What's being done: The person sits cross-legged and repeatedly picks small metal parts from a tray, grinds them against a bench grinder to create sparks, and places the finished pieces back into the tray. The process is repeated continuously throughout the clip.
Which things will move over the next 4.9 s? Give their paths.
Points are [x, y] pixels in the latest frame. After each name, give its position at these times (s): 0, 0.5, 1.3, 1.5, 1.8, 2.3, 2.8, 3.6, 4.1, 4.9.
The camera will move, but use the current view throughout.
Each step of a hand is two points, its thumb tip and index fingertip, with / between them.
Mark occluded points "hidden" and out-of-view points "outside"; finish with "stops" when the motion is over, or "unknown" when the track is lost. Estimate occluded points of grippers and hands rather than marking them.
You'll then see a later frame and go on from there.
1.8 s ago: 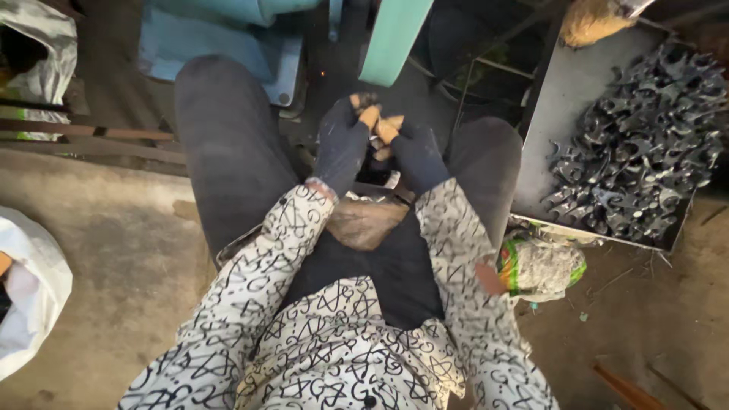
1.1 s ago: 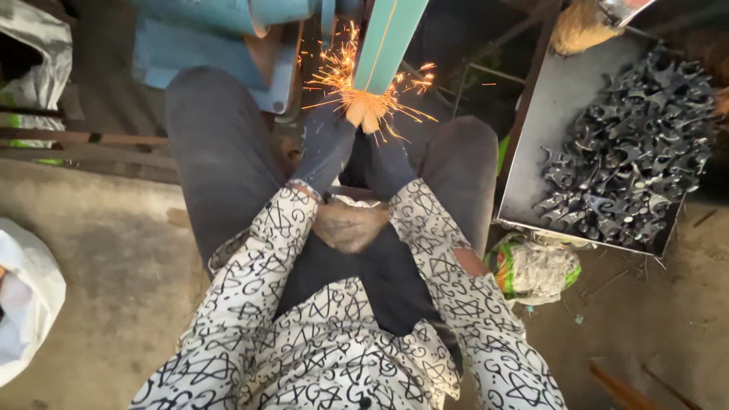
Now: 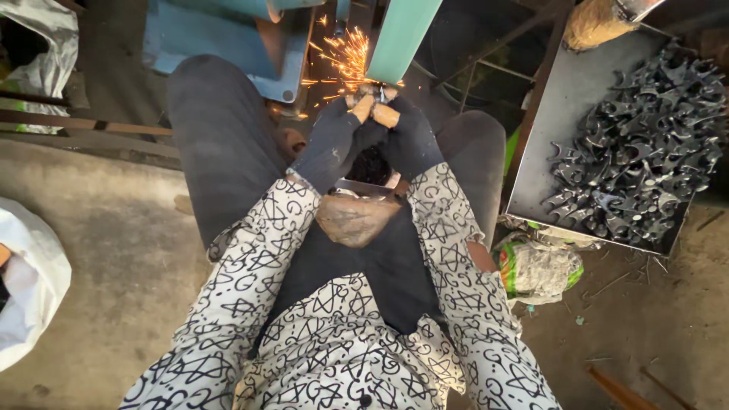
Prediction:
small dark forked metal part: [379, 96] [379, 118] [385, 101] [378, 88] hidden hidden hidden hidden hidden hidden
small dark forked metal part: hidden hidden hidden hidden hidden [533, 81] [384, 89] [374, 83] [367, 94] [376, 87]
left hand: [367, 101]/[377, 95] [365, 109]/[367, 113] [369, 102]/[371, 99] [370, 94]/[370, 96] [393, 136]/[379, 109] [408, 132]/[405, 126] [376, 98]/[379, 100] [359, 88]/[363, 93] [355, 98]/[364, 96] [377, 92]/[383, 93]
right hand: [379, 106]/[367, 89] [362, 142]/[379, 95] [378, 118]/[377, 97] [379, 102]/[377, 92] [493, 129]/[513, 99] [524, 90]/[532, 88] [391, 94]/[381, 104] [373, 98]/[369, 94] [373, 105]/[374, 101] [383, 111]/[375, 102]

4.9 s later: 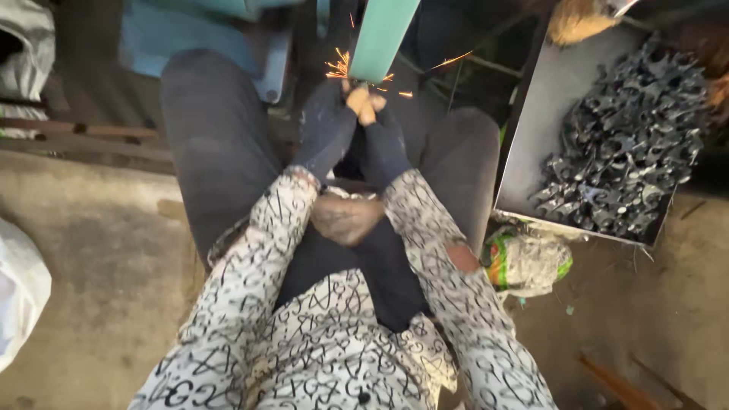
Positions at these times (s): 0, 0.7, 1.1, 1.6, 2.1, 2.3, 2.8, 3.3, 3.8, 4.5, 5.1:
small dark forked metal part: [360, 85] [341, 89] [365, 98] [366, 121] [367, 90] [365, 84] [362, 93] hidden hidden hidden hidden
small dark forked metal part: hidden hidden hidden hidden hidden hidden hidden hidden [347, 124] [382, 83] [351, 79]
left hand: [362, 90]/[368, 90] [335, 93]/[339, 96] [347, 101]/[366, 104] [353, 113]/[348, 123] [347, 100]/[366, 104] [351, 90]/[365, 102] [361, 103]/[356, 100] [399, 144]/[392, 130] [344, 114]/[354, 120] [388, 94]/[382, 100] [338, 76]/[339, 73]
right hand: [368, 109]/[360, 100] [346, 105]/[344, 95] [359, 123]/[353, 93] [349, 141]/[363, 101] [365, 104]/[357, 95] [360, 98]/[353, 97] [383, 107]/[389, 94] [586, 98]/[595, 90] [351, 136]/[358, 122] [400, 66]/[398, 60] [347, 87]/[344, 83]

